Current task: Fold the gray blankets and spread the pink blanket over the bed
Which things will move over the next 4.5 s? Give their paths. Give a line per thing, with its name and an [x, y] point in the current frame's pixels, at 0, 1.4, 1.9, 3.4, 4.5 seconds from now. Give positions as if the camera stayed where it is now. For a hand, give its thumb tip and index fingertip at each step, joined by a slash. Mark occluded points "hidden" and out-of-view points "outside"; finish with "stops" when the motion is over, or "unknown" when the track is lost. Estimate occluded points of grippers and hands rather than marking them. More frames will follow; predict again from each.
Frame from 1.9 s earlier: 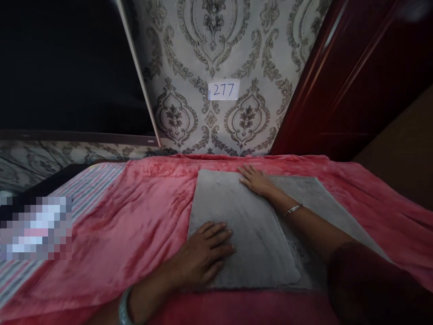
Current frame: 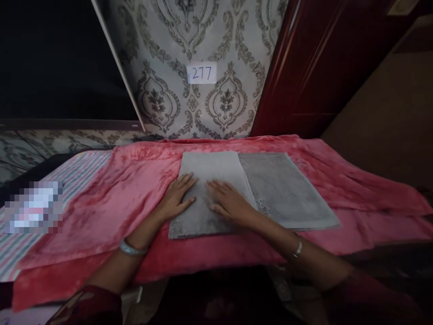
left hand: [195, 199]/[197, 181] [210, 195]/[210, 178] [203, 191]/[204, 185] [203, 194]/[205, 188] [191, 176]/[197, 175]
right hand: [207, 211]/[203, 190] [232, 174]/[233, 164] [192, 175]/[185, 167] [199, 169]/[194, 159] [191, 221]/[182, 203]

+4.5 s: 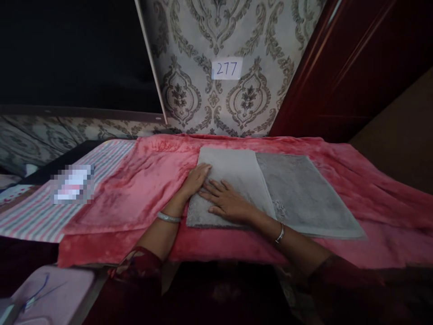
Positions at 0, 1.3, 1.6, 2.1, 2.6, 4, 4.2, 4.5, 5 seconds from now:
gray blanket: [264, 190] [264, 190] [264, 190] [264, 190] [264, 190] [237, 189] [233, 189] stops
left hand: [208, 169]/[213, 169] [214, 178]/[213, 168] [222, 192]/[224, 175] [221, 188]/[222, 173] [221, 186]/[223, 174] [223, 150]/[223, 138] [216, 157]/[219, 147] [217, 159]/[219, 150] [214, 161]/[217, 150]
right hand: [206, 212]/[198, 194] [246, 190]/[246, 174] [235, 211]/[235, 190] [302, 204]/[303, 190] [340, 206]/[337, 199] [221, 204]/[212, 194] [213, 209]/[206, 201] [214, 211]/[207, 204] [213, 216]/[205, 210]

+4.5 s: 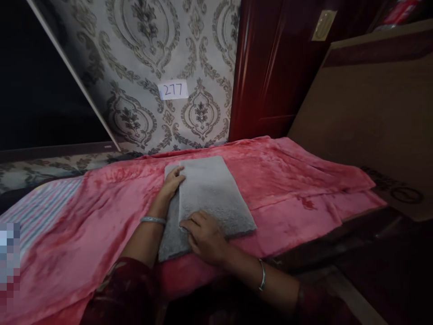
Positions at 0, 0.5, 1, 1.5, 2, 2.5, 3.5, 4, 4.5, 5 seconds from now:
left hand: [184, 178]/[185, 167] [182, 180]/[183, 168] [184, 181]/[185, 168] [183, 181]/[183, 168] [205, 233]/[215, 221] [199, 239]/[211, 218] [197, 243]/[213, 216] [196, 236]/[212, 215] [198, 235]/[207, 212] [199, 185]/[202, 175]
right hand: [189, 234]/[180, 230] [189, 241]/[179, 237] [205, 217]/[198, 200] [198, 240]/[189, 222] [210, 212]/[197, 206] [208, 175]/[205, 167] [183, 170]/[181, 164] [203, 178]/[199, 169] [204, 169]/[202, 160] [195, 235]/[180, 219]

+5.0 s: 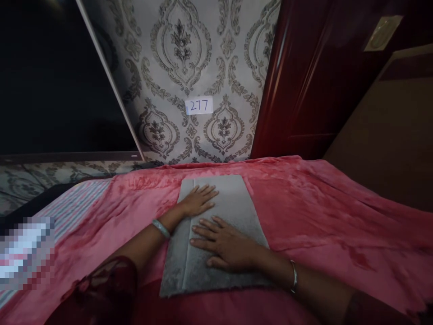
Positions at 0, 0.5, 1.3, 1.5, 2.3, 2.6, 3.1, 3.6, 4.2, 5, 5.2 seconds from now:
left hand: [215, 204]/[219, 193] [211, 188]/[212, 179] [235, 229]/[242, 212] [236, 229]/[242, 212] [231, 260]/[236, 232] [222, 280]/[232, 251] [207, 288]/[217, 268] [201, 295]/[217, 278] [203, 294]/[215, 277] [201, 292]/[210, 281] [201, 292]/[210, 282]
right hand: [205, 270]/[190, 244] [205, 267]/[191, 242] [240, 283]/[229, 246] [251, 279]/[244, 242] [245, 232]/[245, 208] [251, 241]/[245, 218] [236, 256]/[224, 234] [204, 233]/[194, 216] unknown

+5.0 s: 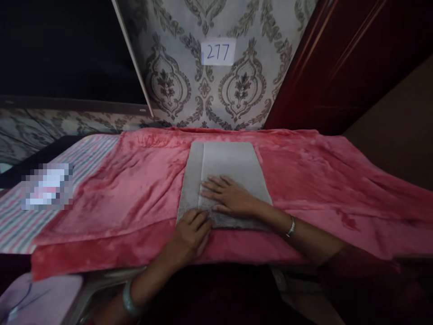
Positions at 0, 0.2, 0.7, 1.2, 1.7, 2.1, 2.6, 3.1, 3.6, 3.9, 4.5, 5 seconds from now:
left hand: [207, 229]/[216, 222] [207, 229]/[216, 223] [207, 225]/[214, 220] [221, 213]/[233, 198] [238, 222]/[253, 201] [251, 190]/[263, 180] [243, 152]/[244, 144] [241, 164]/[245, 158] [229, 186]/[236, 172] [221, 156]/[223, 148] [221, 165]/[224, 153] [212, 180]/[213, 166]
right hand: [211, 210]/[200, 193] [219, 181]/[213, 168] [254, 207]/[247, 189] [248, 230]/[236, 211] [237, 240]/[227, 217] [239, 242]/[227, 219] [236, 244]/[227, 219] [243, 236]/[229, 218] [209, 253]/[197, 222] [209, 252]/[197, 220] [212, 249]/[200, 221] [214, 249]/[202, 224]

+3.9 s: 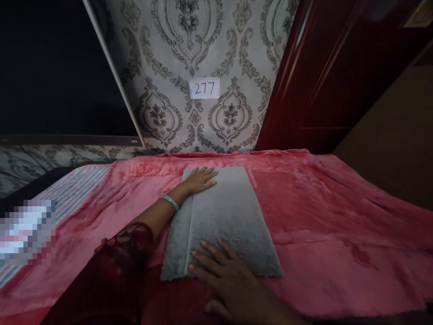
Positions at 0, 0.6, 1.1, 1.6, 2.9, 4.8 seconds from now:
left hand: [215, 183]/[217, 173] [215, 194]/[217, 180] [205, 211]/[207, 194] [216, 294]/[227, 257] [166, 247]/[186, 234] [187, 176]/[191, 173]
right hand: [201, 317]/[186, 269] [205, 309]/[190, 268] [207, 309]/[192, 274] [224, 244]/[213, 222] [266, 242]/[258, 221] [252, 178]/[246, 183]

